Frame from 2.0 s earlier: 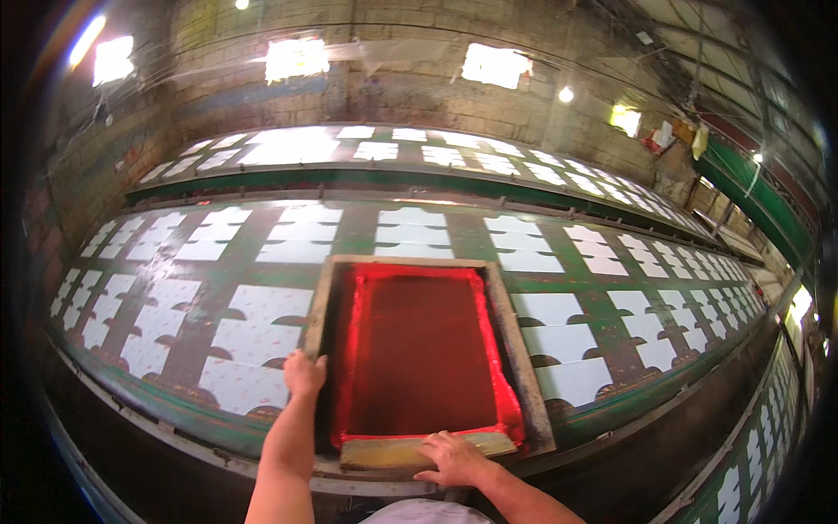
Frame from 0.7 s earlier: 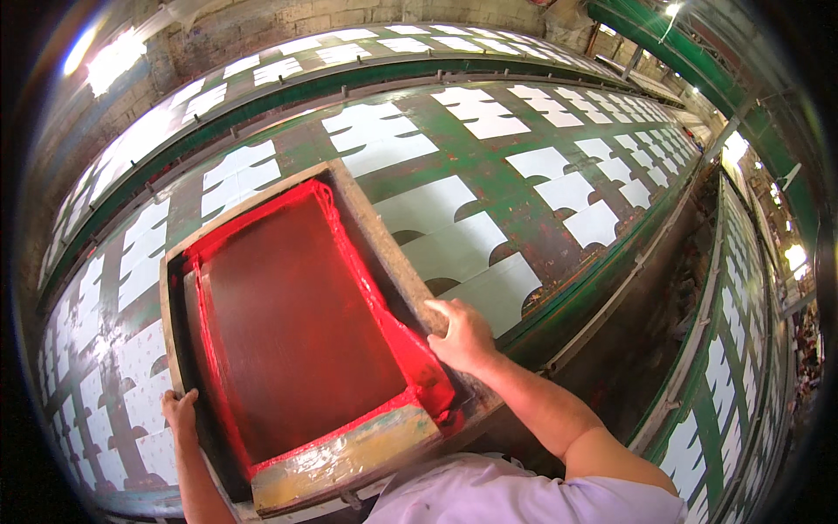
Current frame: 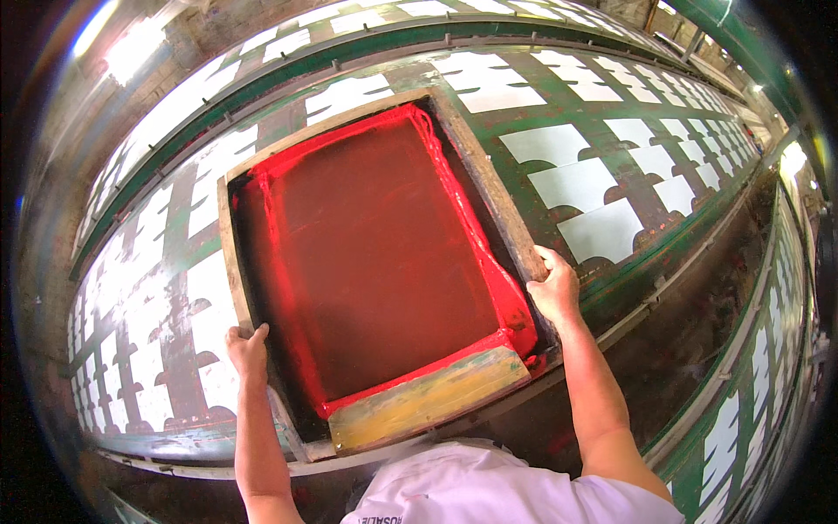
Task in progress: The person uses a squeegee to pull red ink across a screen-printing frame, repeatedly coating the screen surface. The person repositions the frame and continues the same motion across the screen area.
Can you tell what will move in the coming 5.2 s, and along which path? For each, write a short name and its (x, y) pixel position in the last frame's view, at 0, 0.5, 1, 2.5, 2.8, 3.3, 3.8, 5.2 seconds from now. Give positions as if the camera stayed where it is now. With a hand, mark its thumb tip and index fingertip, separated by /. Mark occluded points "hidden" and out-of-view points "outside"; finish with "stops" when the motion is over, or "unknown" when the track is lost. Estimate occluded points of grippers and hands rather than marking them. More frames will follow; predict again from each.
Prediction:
wooden screen-printing frame with red ink: (376, 255) (395, 256) (400, 257) (370, 258) (369, 255) (383, 266) (386, 274) (396, 266)
yellowish wooden squeegee: (427, 401) (454, 387) (449, 376) (359, 169) (344, 163) (368, 223) (443, 369) (387, 190)
left hand: (262, 328)/(249, 333) (287, 323)/(269, 328) (291, 308)/(275, 314) (296, 312)/(277, 316) (291, 310)/(278, 318) (265, 310)/(282, 317) (267, 300)/(285, 310) (277, 309)/(276, 315)
right hand: (535, 282)/(537, 249) (528, 314)/(527, 285) (454, 379)/(437, 370) (366, 177)/(358, 170) (343, 167)/(333, 162) (369, 225)/(359, 225) (442, 369)/(426, 368) (396, 193)/(384, 192)

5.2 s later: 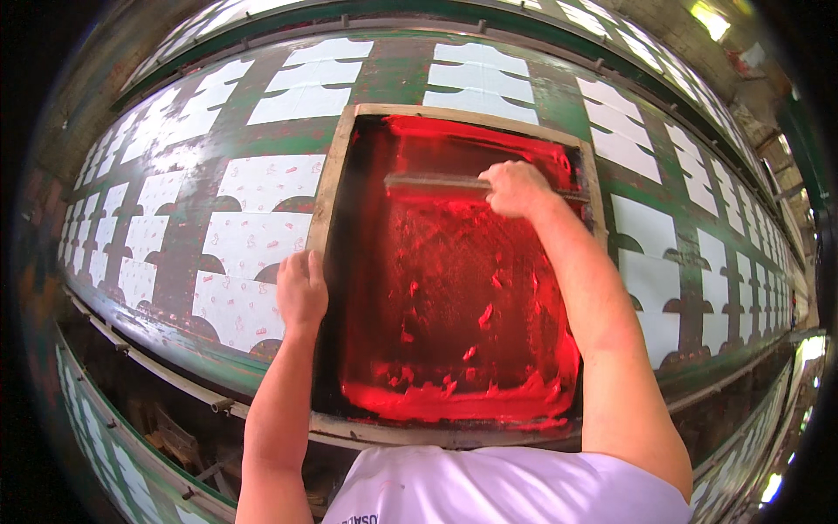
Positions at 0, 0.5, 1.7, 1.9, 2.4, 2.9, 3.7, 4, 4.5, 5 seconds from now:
wooden screen-printing frame with red ink: (458, 269) (460, 282) (455, 260) (462, 264) (464, 276) (467, 275) (576, 265) (625, 276) (644, 279) (629, 280)
yellowish wooden squeegee: (487, 187) (478, 390) (487, 147) (488, 196) (479, 374) (470, 417) (556, 401) (618, 401) (638, 395) (653, 389)
left hand: (314, 253)/(308, 255) (329, 248)/(312, 241) (321, 260)/(300, 269) (321, 257)/(301, 268) (331, 258)/(304, 258) (326, 261)/(304, 255) (398, 248)/(379, 249) (505, 282)/(485, 280) (554, 287)/(533, 287) (557, 287)/(535, 283)
right hand: (496, 196)/(484, 188) (488, 392)/(473, 382) (496, 155)/(482, 149) (494, 204)/(483, 196) (489, 378)/(475, 369) (484, 424)/(497, 396) (641, 352)/(655, 333) (673, 358)/(682, 342) (687, 356)/(695, 341) (659, 404)/(657, 394)

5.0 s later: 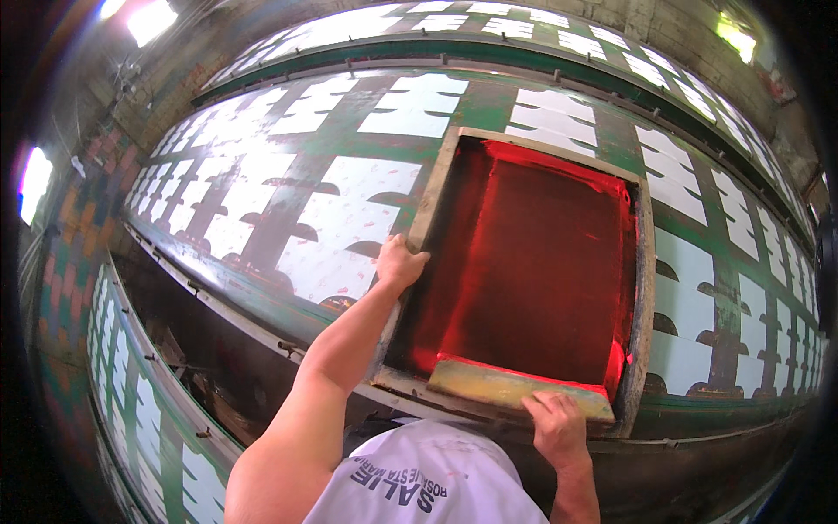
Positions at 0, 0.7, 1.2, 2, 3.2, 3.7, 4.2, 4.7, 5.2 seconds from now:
wooden screen-printing frame with red ink: (530, 269) (529, 277) (531, 269) (527, 267) (533, 281) (529, 277) (539, 274) (571, 275) (653, 294)
yellowish wooden squeegee: (521, 392) (521, 402) (536, 305) (560, 175) (518, 395) (516, 398) (507, 402) (536, 405) (633, 420)
left hand: (426, 255)/(408, 250) (429, 255)/(408, 243) (422, 257)/(403, 247) (405, 268)/(395, 265) (426, 259)/(402, 254) (414, 251)/(390, 252) (411, 265)/(391, 260) (414, 265)/(397, 263) (538, 293)/(516, 283)
right hand: (533, 418)/(526, 399) (527, 409)/(511, 390) (536, 311)/(524, 294) (562, 176)/(551, 168) (501, 402)/(504, 384) (601, 391)/(614, 374) (622, 377)/(644, 352) (654, 372)/(670, 348) (703, 387)/(714, 367)

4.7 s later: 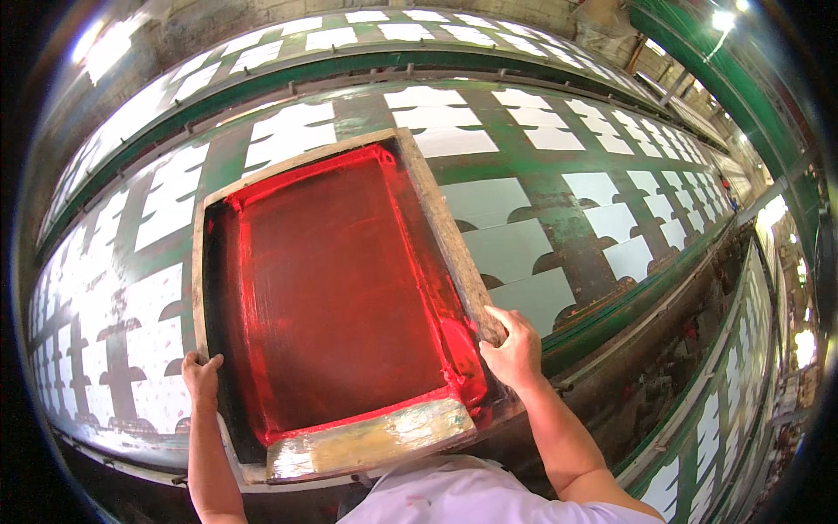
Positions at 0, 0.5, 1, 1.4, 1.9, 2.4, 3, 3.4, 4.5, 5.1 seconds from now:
wooden screen-printing frame with red ink: (338, 299) (450, 259) (492, 249) (483, 265) (490, 257) (491, 256) (487, 256) (479, 251) (495, 268) (491, 267)
yellowish wooden squeegee: (371, 440) (500, 393) (541, 372) (543, 368) (550, 346) (541, 345) (481, 199) (465, 157) (531, 315) (544, 363)
left hand: (217, 359)/(205, 366) (323, 329)/(299, 331) (391, 315)/(364, 318) (395, 315)/(368, 319) (409, 299)/(380, 299) (409, 297)/(379, 294) (394, 308)/(374, 305) (389, 315)/(371, 312) (398, 298)/(364, 291) (393, 301)/(365, 309)
right hand: (489, 341)/(492, 309) (576, 306)/(578, 281) (601, 292)/(602, 269) (579, 367)/(570, 354) (558, 352)/(542, 346) (549, 349)/(531, 342) (484, 201)/(467, 198) (468, 160)/(452, 157) (534, 320)/(522, 317) (539, 398)/(535, 367)

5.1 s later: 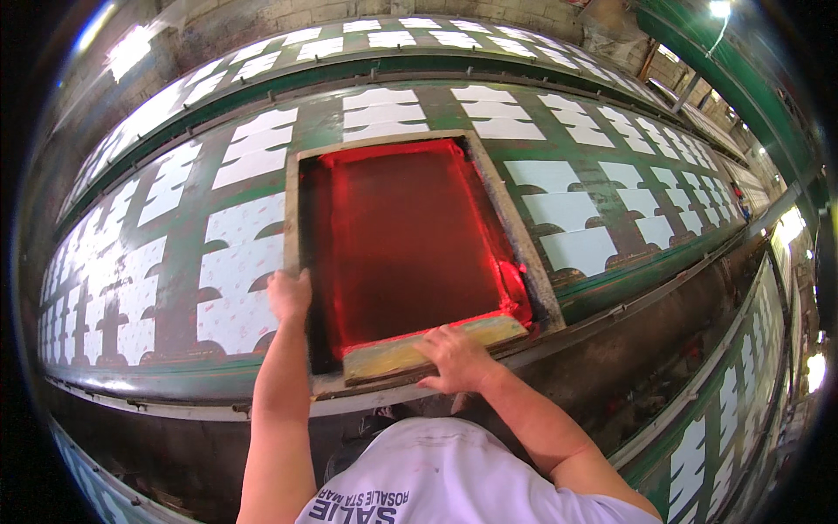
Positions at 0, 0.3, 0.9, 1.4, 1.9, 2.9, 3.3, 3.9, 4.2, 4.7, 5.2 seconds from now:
wooden screen-printing frame with red ink: (406, 249) (404, 248) (410, 244) (432, 229) (520, 210) (538, 224) (556, 217) (557, 210) (552, 209) (543, 210) (545, 210)
yellowish wooden squeegee: (435, 347) (437, 348) (437, 355) (456, 342) (565, 308) (596, 298) (597, 284) (586, 271) (560, 211) (534, 143) (538, 143)
left hand: (305, 271)/(285, 277) (298, 271)/(276, 280) (293, 285)/(275, 287) (294, 282)/(279, 288) (413, 255)/(394, 261) (475, 251)/(452, 253) (491, 231)/(467, 233) (493, 227)/(472, 230) (489, 230)/(469, 233) (483, 239)/(470, 243) (480, 237)/(469, 243)
right hand: (422, 383)/(421, 349) (506, 317)/(509, 296) (526, 289)/(531, 257) (549, 263)/(548, 239) (613, 254)/(612, 234) (616, 304)/(608, 295) (606, 286)/(593, 283) (595, 272)/(584, 263) (567, 214)/(555, 209) (534, 147)/(520, 145) (540, 151)/(528, 149)

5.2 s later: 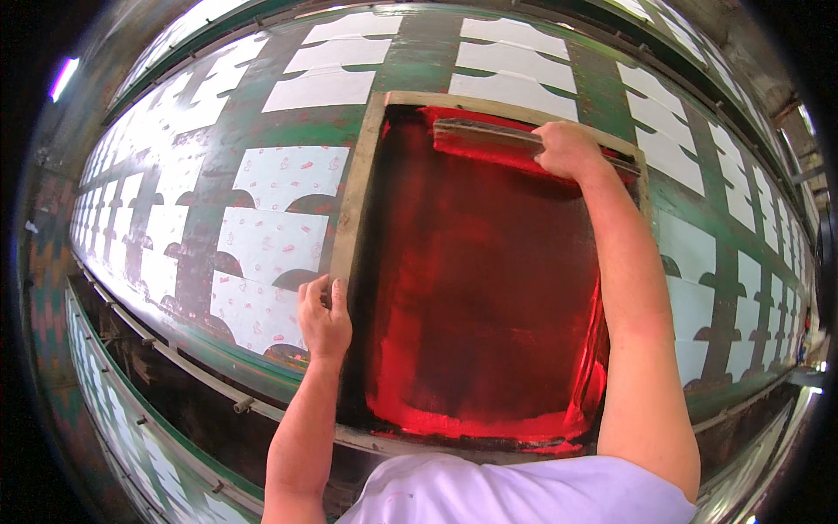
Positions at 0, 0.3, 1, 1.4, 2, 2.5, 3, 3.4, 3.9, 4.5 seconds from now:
wooden screen-printing frame with red ink: (495, 262) (493, 281) (503, 289) (502, 270) (495, 269) (496, 276) (495, 268) (497, 268) (496, 290) (498, 283)
yellowish wooden squeegee: (540, 141) (527, 244) (489, 420) (482, 437) (482, 436) (500, 393) (542, 148) (533, 194) (501, 380) (480, 432)
left hand: (338, 280)/(330, 279) (340, 272)/(333, 271) (362, 270)/(336, 262) (356, 266)/(326, 263) (348, 267)/(322, 267) (345, 270)/(333, 264) (340, 280)/(330, 278) (339, 281)/(330, 280) (358, 275)/(331, 269) (356, 278)/(330, 260)
right hand: (547, 154)/(533, 144) (536, 249)/(525, 241) (485, 430)/(483, 414) (476, 459)/(488, 436) (479, 459)/(465, 446) (500, 409)/(493, 393) (545, 163)/(532, 151) (542, 200)/(527, 193) (511, 386)/(496, 370) (549, 416)/(569, 398)

